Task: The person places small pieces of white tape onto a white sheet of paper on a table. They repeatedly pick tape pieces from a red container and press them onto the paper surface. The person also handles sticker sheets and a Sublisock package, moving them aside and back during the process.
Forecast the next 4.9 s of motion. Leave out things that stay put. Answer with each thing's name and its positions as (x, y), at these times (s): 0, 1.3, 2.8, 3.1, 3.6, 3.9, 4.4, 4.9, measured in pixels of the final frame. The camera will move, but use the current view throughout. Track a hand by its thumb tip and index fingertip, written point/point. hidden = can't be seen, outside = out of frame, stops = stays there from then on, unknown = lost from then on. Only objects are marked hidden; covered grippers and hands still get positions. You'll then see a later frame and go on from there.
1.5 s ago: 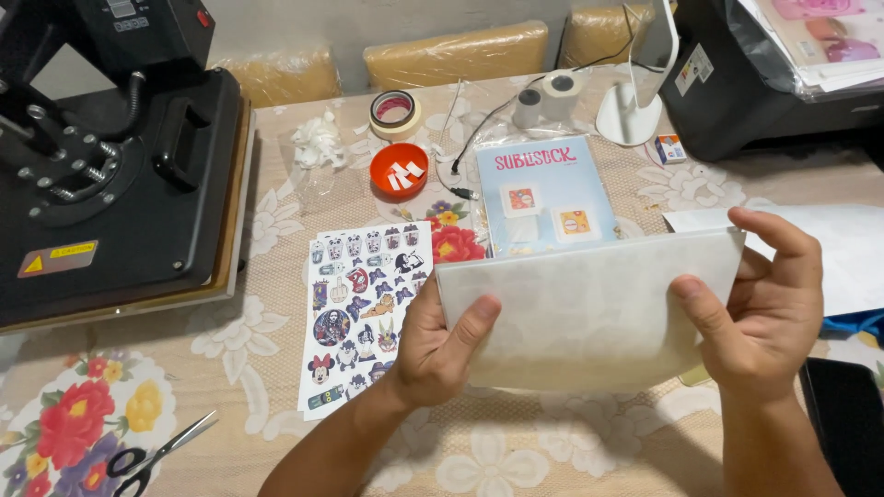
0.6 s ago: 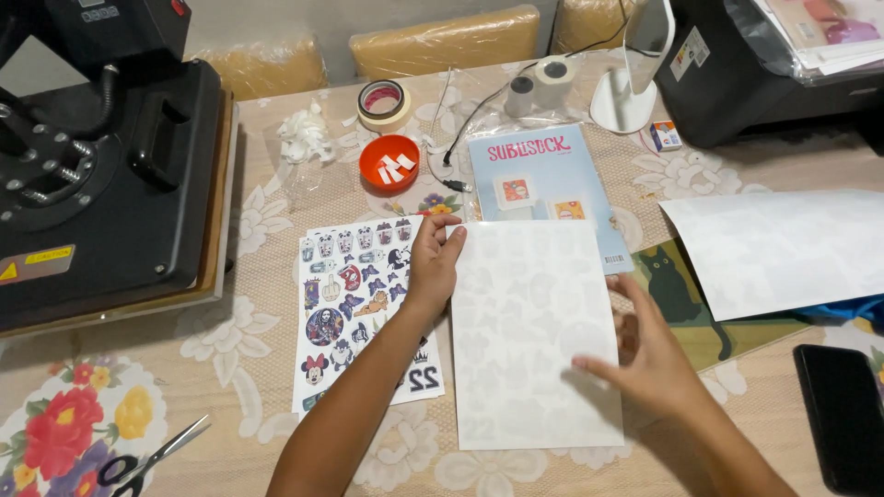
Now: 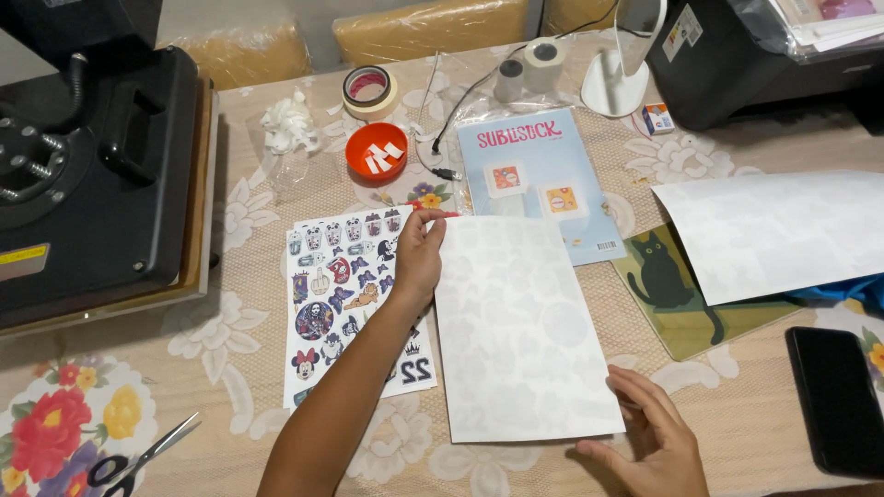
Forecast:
white paper sheet with faint print: (525, 326) (528, 321) (535, 328) (536, 329) (538, 336) (539, 334) (542, 336) (545, 341)
left hand: (441, 220)/(446, 218) (444, 224)/(451, 216) (473, 259)/(468, 242) (475, 260)/(469, 242) (475, 261)/(469, 244) (458, 251)/(457, 242) (457, 253)/(452, 247) (370, 149)/(370, 143)
right hand: (578, 442)/(607, 378) (619, 416)/(638, 398) (589, 337)/(603, 303) (549, 250)/(579, 209) (495, 257)/(514, 236) (496, 257)/(515, 242) stops

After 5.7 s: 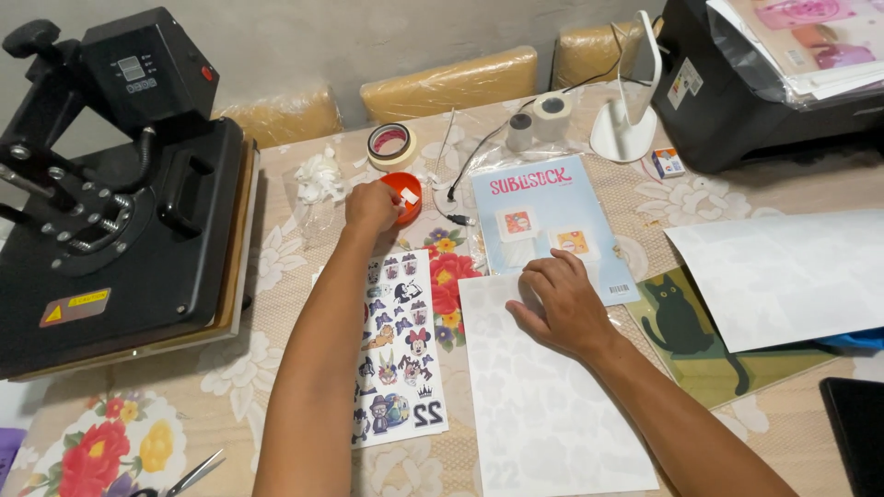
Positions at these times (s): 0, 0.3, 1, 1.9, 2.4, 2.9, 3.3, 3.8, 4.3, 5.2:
small piece of tape: hidden hidden (385, 186) (517, 281) (517, 284) (509, 279) (517, 279) stops
left hand: (400, 210)/(399, 204) (398, 194)/(397, 194) (394, 189)/(385, 196) (513, 291)/(513, 281) (511, 286)/(516, 287) (505, 281)/(509, 282) (512, 284)/(517, 287) (512, 287)/(519, 286) stops
right hand: (510, 300)/(521, 285) (511, 299)/(520, 283) (514, 297)/(522, 278) (523, 286)/(508, 265) (525, 285)/(507, 264) (520, 289)/(520, 259) (520, 288)/(517, 275) stops

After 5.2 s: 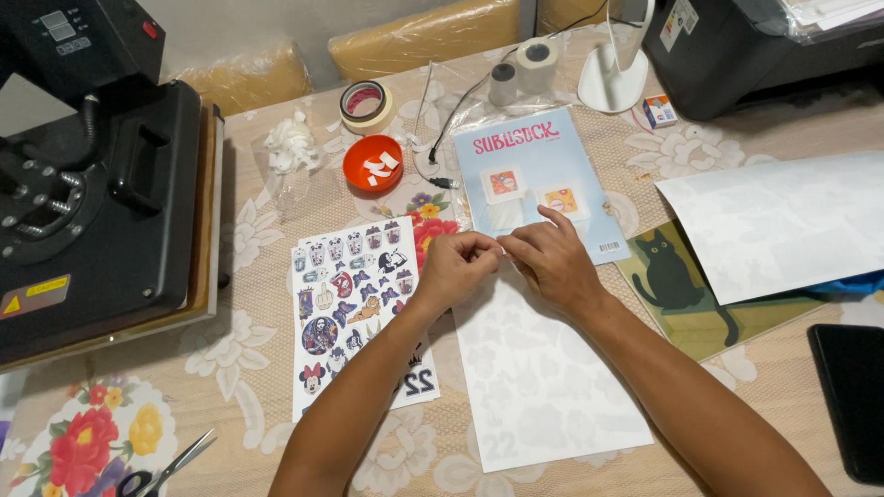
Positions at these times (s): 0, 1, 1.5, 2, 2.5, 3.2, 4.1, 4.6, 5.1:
left hand: (498, 257)/(502, 254) (501, 257)/(502, 255) (499, 257)/(500, 257) (442, 226)/(444, 226) (383, 140)/(388, 136) (490, 238)/(494, 256) (483, 250)/(481, 243) (489, 260)/(485, 255) (487, 257)/(484, 251)
right hand: (505, 255)/(498, 243) (507, 252)/(512, 246) (504, 256)/(500, 248) (519, 244)/(512, 239) (520, 246)/(514, 243) (524, 247)/(514, 242) (503, 264)/(512, 244) stops

